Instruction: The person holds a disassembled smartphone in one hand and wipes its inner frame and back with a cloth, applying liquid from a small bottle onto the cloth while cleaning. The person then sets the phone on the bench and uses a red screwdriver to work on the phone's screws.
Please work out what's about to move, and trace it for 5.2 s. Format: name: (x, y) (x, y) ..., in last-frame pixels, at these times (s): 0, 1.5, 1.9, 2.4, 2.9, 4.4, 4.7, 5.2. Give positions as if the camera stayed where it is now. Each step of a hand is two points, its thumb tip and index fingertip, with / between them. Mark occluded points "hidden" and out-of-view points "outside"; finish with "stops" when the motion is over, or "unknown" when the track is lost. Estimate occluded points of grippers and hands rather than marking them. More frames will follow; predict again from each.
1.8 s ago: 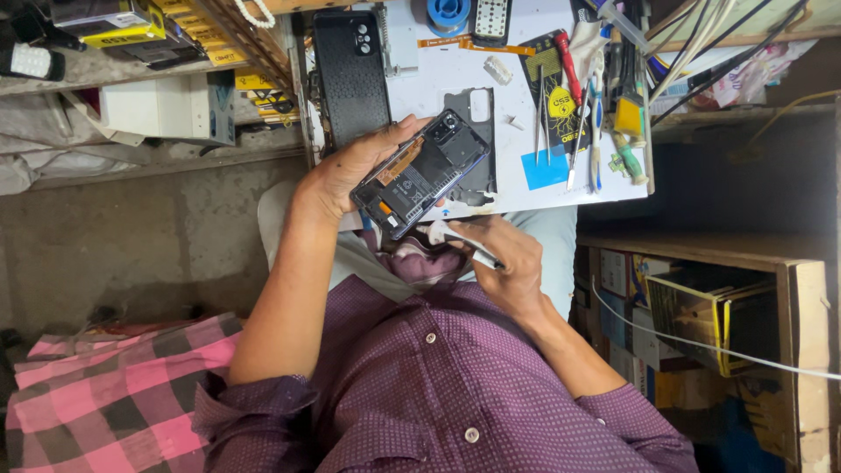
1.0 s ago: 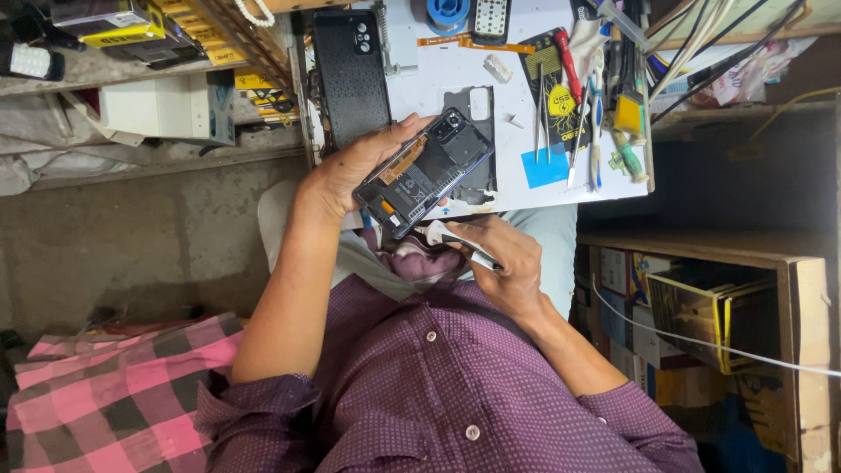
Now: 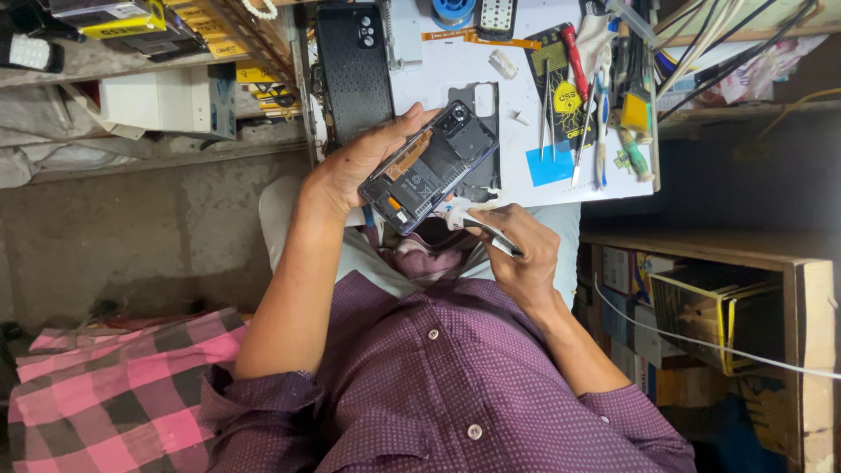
white and black glue tube: (482, 229) (502, 220) (505, 217) (509, 212) (509, 212) (522, 206) stops
left hand: (412, 110)/(448, 115) (406, 108)/(456, 123) stops
right hand: (475, 229)/(475, 208) (492, 216)/(496, 197) (494, 215)/(497, 195) (499, 211)/(503, 191) (505, 213)/(504, 192) (513, 204)/(517, 179) stops

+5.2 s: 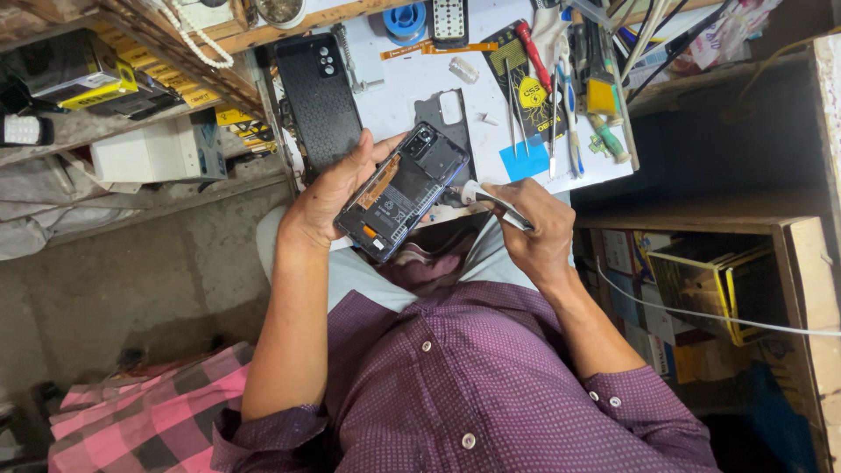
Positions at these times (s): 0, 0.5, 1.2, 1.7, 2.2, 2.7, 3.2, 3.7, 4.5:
disassembled smartphone: (402, 192) (402, 191) (402, 191) (401, 193) (402, 194) (402, 194) (402, 195) (404, 196) (402, 157)
white and black glue tube: (498, 205) (503, 200) (503, 197) (503, 199) (509, 193) (517, 185) (517, 183) (518, 185) (578, 146)
left hand: (363, 134)/(421, 140) (362, 135)/(428, 139) (361, 136)/(421, 139) (362, 138)/(424, 140) (362, 137)/(423, 141) (363, 138)/(422, 141) (362, 139)/(427, 142) (364, 141)/(426, 145) (337, 138)/(412, 128)
right hand: (491, 203)/(490, 183) (500, 196)/(494, 177) (502, 195)/(496, 175) (507, 201)/(493, 178) (505, 192)/(502, 171) (507, 183)/(511, 166) (508, 178)/(512, 161) (507, 181)/(512, 164) (600, 142)/(582, 122)

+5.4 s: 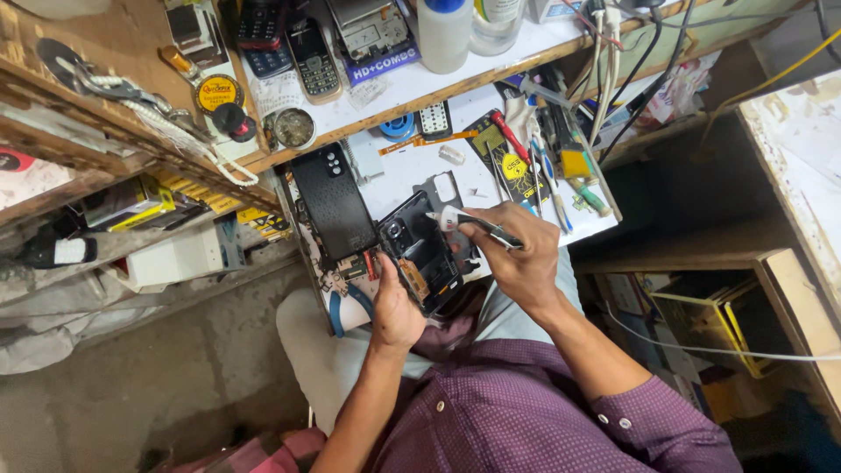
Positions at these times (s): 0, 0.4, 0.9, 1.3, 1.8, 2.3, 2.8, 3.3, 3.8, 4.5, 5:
disassembled smartphone: (419, 250) (426, 255) (428, 257) (429, 259) (424, 262) (420, 260) (409, 274) (368, 268) (349, 272) (385, 278) (391, 281)
white and black glue tube: (478, 227) (466, 233) (467, 236) (468, 238) (520, 210) (534, 206) (443, 253) (409, 247) (387, 251) (425, 261) (430, 262)
small white cap: (482, 194) (482, 194) (482, 194) (482, 194) (482, 194) (482, 194) (482, 194) (482, 194) (489, 183) (459, 211) (439, 220)
left hand: (379, 254)/(427, 229) (388, 259)/(432, 240) (391, 262)/(436, 244) (390, 265)/(438, 248) (368, 257)/(435, 231) (357, 254)/(429, 222) (333, 274)/(410, 229) (293, 276)/(365, 223) (274, 287)/(346, 228) (316, 280)/(387, 236) (324, 279)/(397, 239)
right hand: (465, 227)/(471, 213) (455, 235)/(456, 214) (452, 238)/(457, 220) (454, 240)/(458, 221) (509, 206)/(514, 185) (545, 213)/(532, 194) (457, 257)/(456, 242) (470, 231)/(464, 209) (492, 195)/(489, 185) (460, 218)/(450, 210) (441, 224)/(435, 212)

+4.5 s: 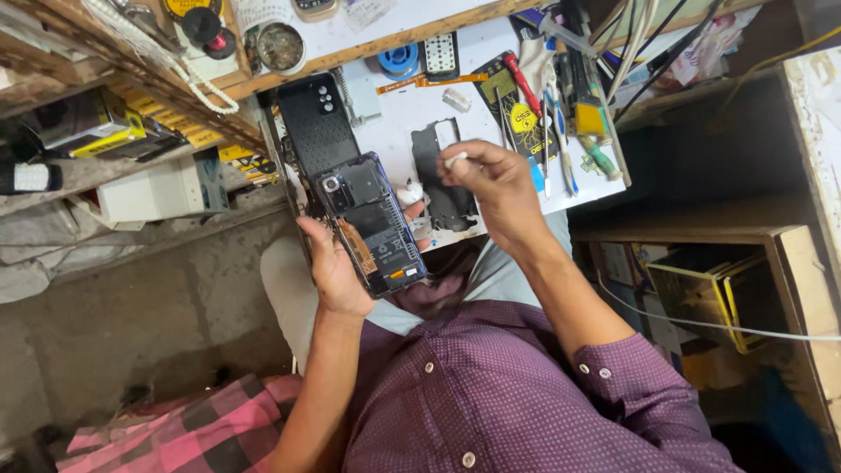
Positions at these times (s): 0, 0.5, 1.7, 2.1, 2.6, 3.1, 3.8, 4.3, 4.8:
small white cap: (455, 160) (434, 168) (433, 170) (435, 170) (428, 181) hidden hidden hidden hidden
right hand: (456, 166)/(446, 156) (435, 171)/(429, 157) (434, 172)/(427, 159) (434, 173)/(427, 159) (431, 187)/(422, 171) (423, 189)/(414, 175) (419, 195)/(417, 184) (423, 200)/(420, 189) (448, 211)/(437, 198)

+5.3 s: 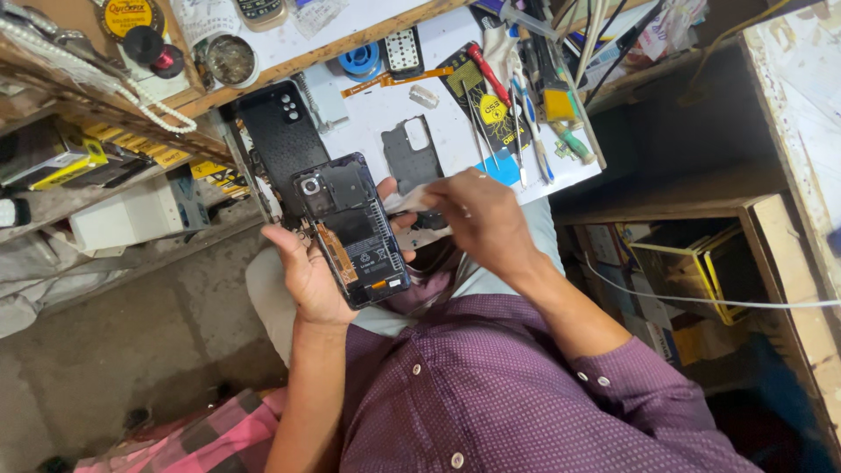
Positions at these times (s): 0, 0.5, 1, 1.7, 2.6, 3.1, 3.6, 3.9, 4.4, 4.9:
disassembled smartphone: (351, 230) (342, 238) (316, 254) (322, 236) (384, 179) (392, 172) stops
white and black glue tube: (410, 201) (480, 82) (471, 22) (463, 21) stops
gray phone cover sheet: (415, 166) (415, 166) (415, 166) (406, 166) (438, 144) stops
red screwdriver: (489, 75) (489, 75) (489, 75) (489, 75) (489, 75) (489, 75) (489, 75) (476, 101) (461, 96) (466, 118)
slim metal craft knife: (518, 138) (518, 138) (518, 138) (518, 138) (509, 107) (507, 106) (504, 104) (504, 116) (497, 131) (488, 127)
left hand: (259, 232)/(353, 167) (255, 241)/(344, 192) (231, 262)/(323, 212) (257, 233)/(320, 201) (371, 180)/(375, 163) (398, 197)/(339, 163) (464, 170)/(437, 135) (513, 112)/(520, 103) (481, 138)/(483, 123) (461, 167)/(454, 145)
right hand: (435, 202)/(433, 191) (512, 99)/(512, 105) (468, 21)/(476, 16) (428, 237)/(420, 208) (498, 130)/(518, 129) (513, 125)/(522, 128) (522, 130)/(521, 144) (525, 146)/(517, 156) (514, 154)/(519, 162) (488, 150)/(496, 127)

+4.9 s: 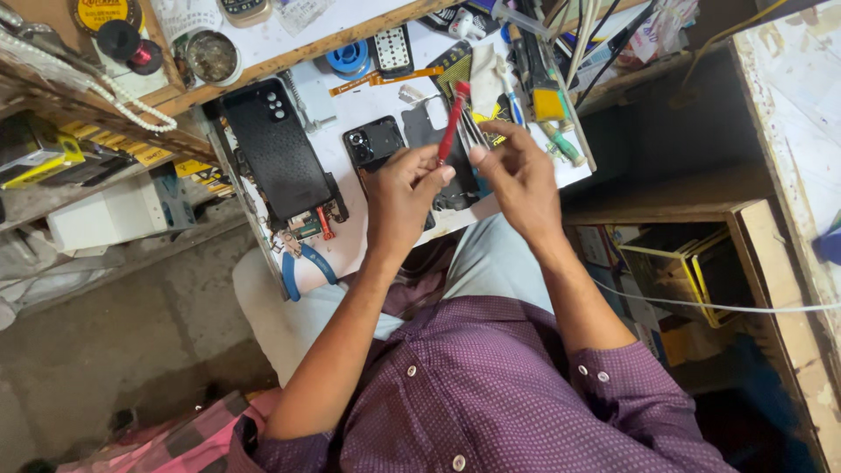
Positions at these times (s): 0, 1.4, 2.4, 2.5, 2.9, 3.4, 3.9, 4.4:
red screwdriver: (452, 124) (442, 181) (442, 184) (442, 186) (444, 185) (453, 150) (431, 148) (432, 148)
left hand: (448, 172)/(441, 149) (401, 198)/(402, 187) (411, 205)/(411, 203) (411, 200)/(413, 200) (411, 201)/(415, 200) (209, 210)/(207, 198) (250, 220)/(232, 190) (238, 207)/(231, 195)
right hand: (475, 155)/(483, 132) (436, 174)/(439, 174) (436, 186)/(439, 172) (439, 183)/(440, 173) (444, 179)/(445, 180) (452, 167)/(461, 139) (444, 160)/(454, 136) (446, 162)/(453, 137)

